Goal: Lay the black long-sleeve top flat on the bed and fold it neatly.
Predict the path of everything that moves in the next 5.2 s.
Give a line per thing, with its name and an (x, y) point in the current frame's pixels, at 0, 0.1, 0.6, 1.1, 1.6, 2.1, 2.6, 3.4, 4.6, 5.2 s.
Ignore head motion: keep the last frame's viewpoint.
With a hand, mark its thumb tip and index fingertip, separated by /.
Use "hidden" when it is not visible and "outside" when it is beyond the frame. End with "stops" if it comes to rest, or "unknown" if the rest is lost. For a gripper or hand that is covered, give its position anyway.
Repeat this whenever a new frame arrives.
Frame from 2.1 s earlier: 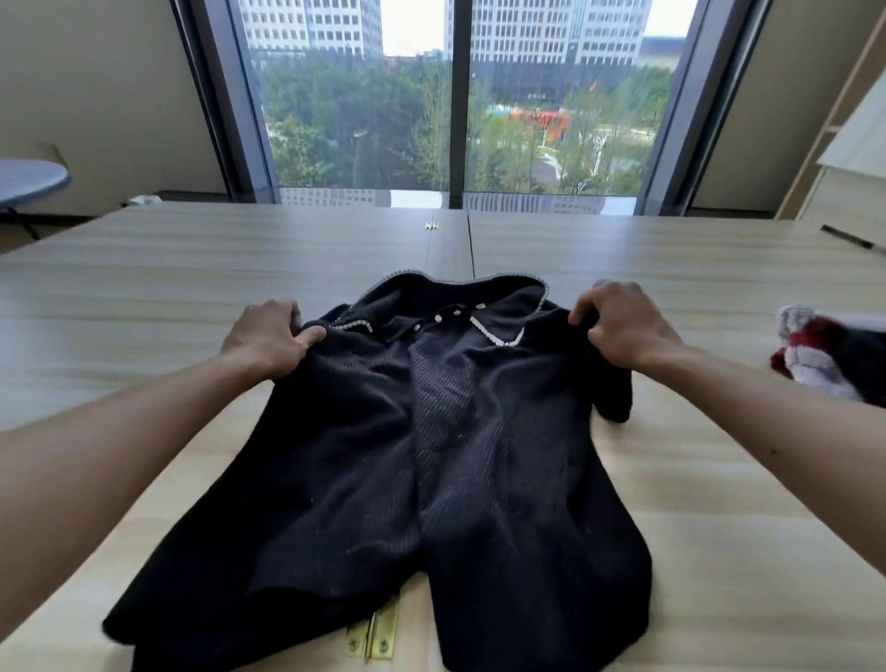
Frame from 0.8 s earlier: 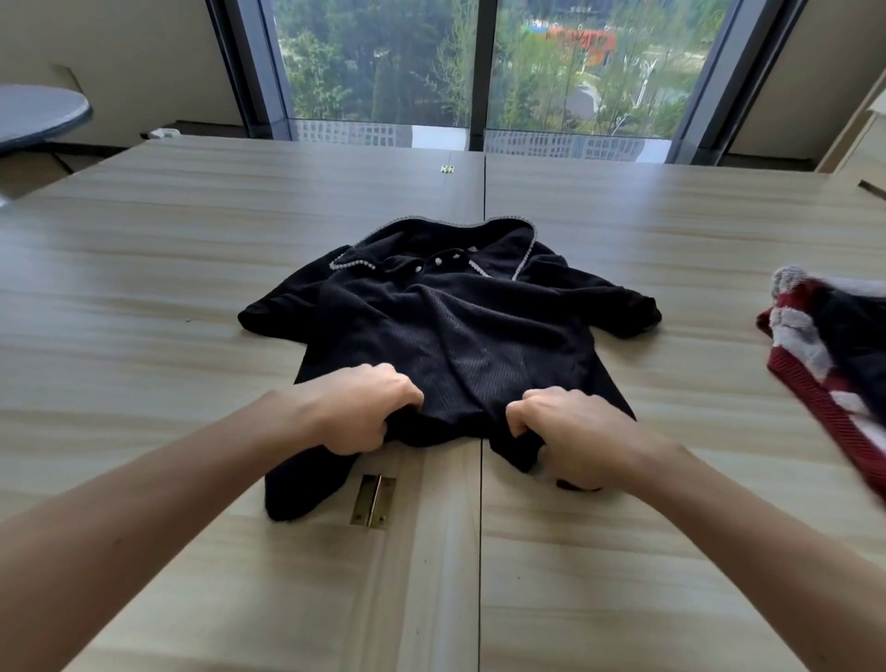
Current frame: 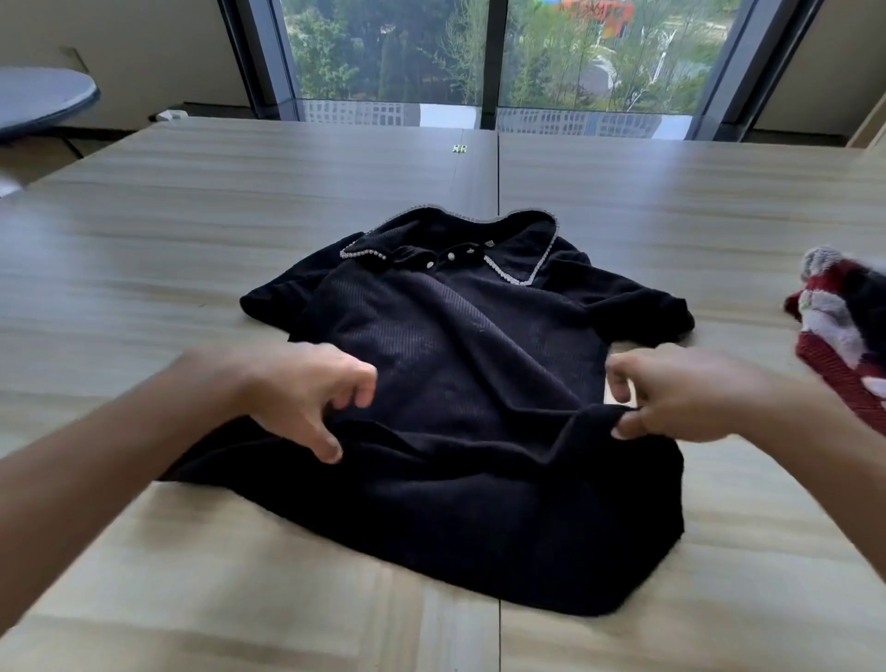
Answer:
black collared top with pearl trim: (464, 395) (462, 397) (459, 407) (434, 403) (459, 381) (473, 392) (483, 369) (464, 374) (453, 340) (450, 361)
left hand: (341, 462)/(360, 412) (369, 482)/(384, 431) (376, 483)/(371, 474) (530, 354)/(525, 313) (618, 374)/(585, 323) (357, 269)/(330, 271) (327, 228)/(311, 228) (293, 236)/(295, 220) (310, 238)/(276, 237) (404, 178)/(397, 147)
right hand: (607, 439)/(626, 401) (596, 451)/(602, 404) (556, 439)/(571, 464) (624, 323)/(650, 300) (735, 288)/(730, 267) (572, 317)/(591, 290) (368, 296)/(379, 259) (369, 324)/(396, 272) (378, 248)/(400, 229) (385, 295)/(416, 267)

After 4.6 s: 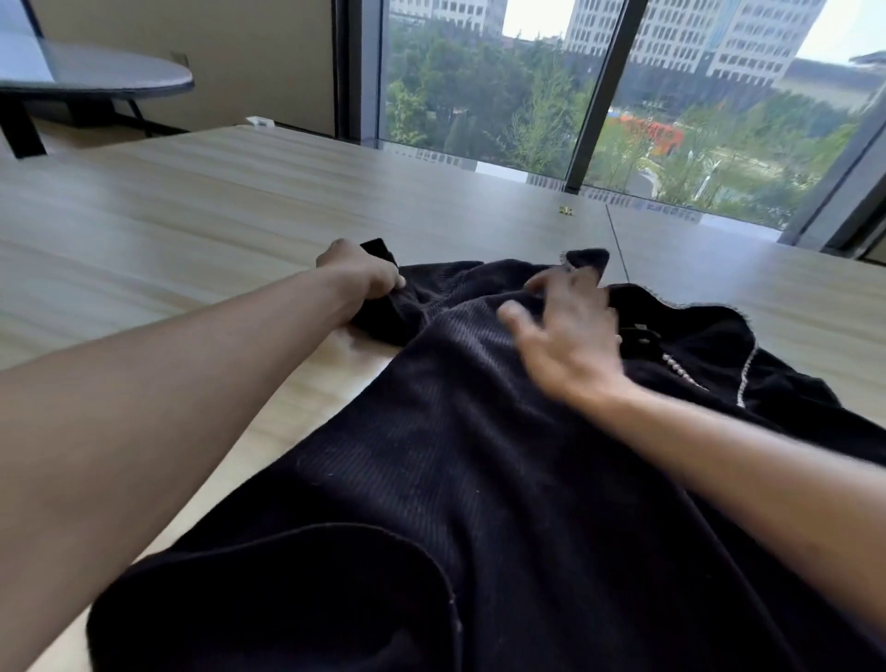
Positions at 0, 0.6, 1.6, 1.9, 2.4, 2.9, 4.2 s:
black collared top with pearl trim: (568, 457) (594, 511) (552, 498) (541, 477) (536, 491) (608, 525) (633, 606)
left hand: (397, 274)/(351, 262) (594, 214)/(583, 170) (492, 424)/(483, 337) (494, 415)/(502, 383) (583, 394)/(550, 356) (846, 499)/(790, 398) (696, 535)/(654, 423)
right hand: (502, 308)/(530, 286) (510, 382)/(547, 345) (595, 301)/(609, 265) (575, 307)/(584, 294) (618, 310)/(616, 311) outside (704, 412)/(719, 357)

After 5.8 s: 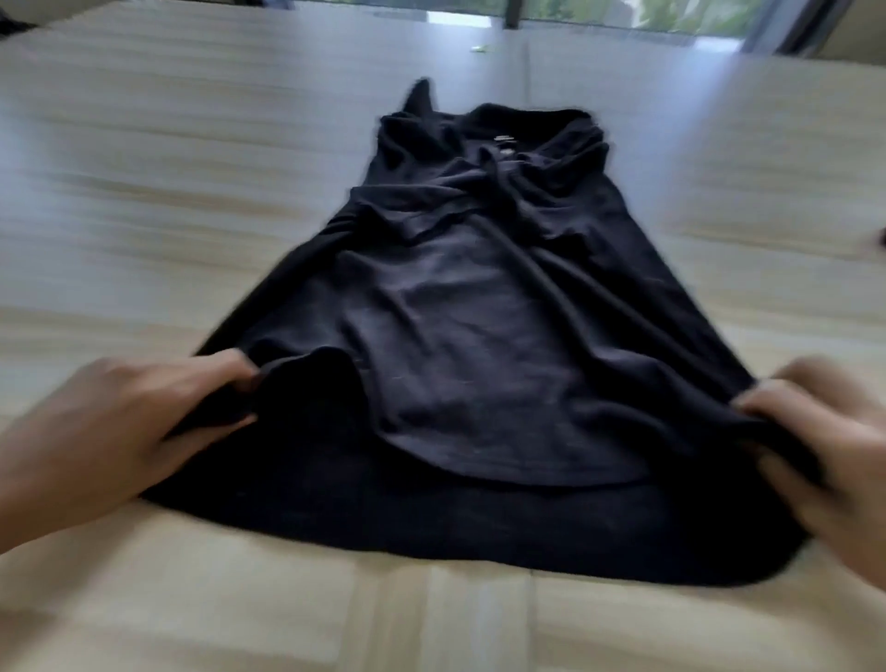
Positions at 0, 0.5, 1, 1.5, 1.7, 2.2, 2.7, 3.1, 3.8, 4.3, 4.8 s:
black collared top with pearl trim: (471, 339) (478, 339) (489, 339) (483, 307) (474, 296) (485, 313) (496, 408) (500, 427) (492, 394) (515, 400) (527, 377)

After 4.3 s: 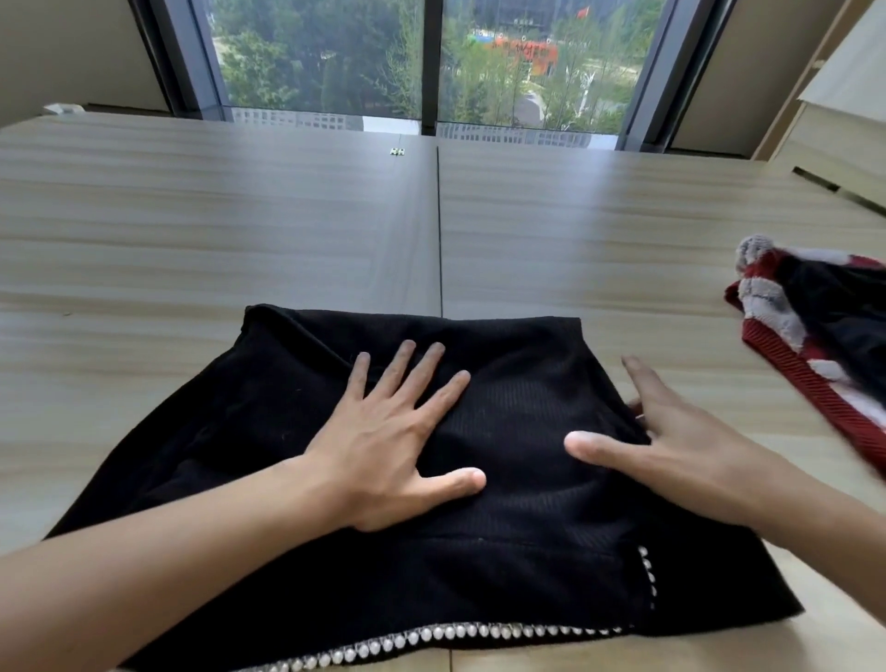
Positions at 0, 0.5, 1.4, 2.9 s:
black collared top with pearl trim: (429, 478) (446, 452) (579, 456) outside
left hand: (481, 474)/(463, 367) (525, 388)/(470, 357) (483, 395)/(497, 330) (848, 282)/(857, 210)
right hand: (563, 441)/(615, 348) (593, 368)/(602, 342) (676, 398)/(674, 348) outside

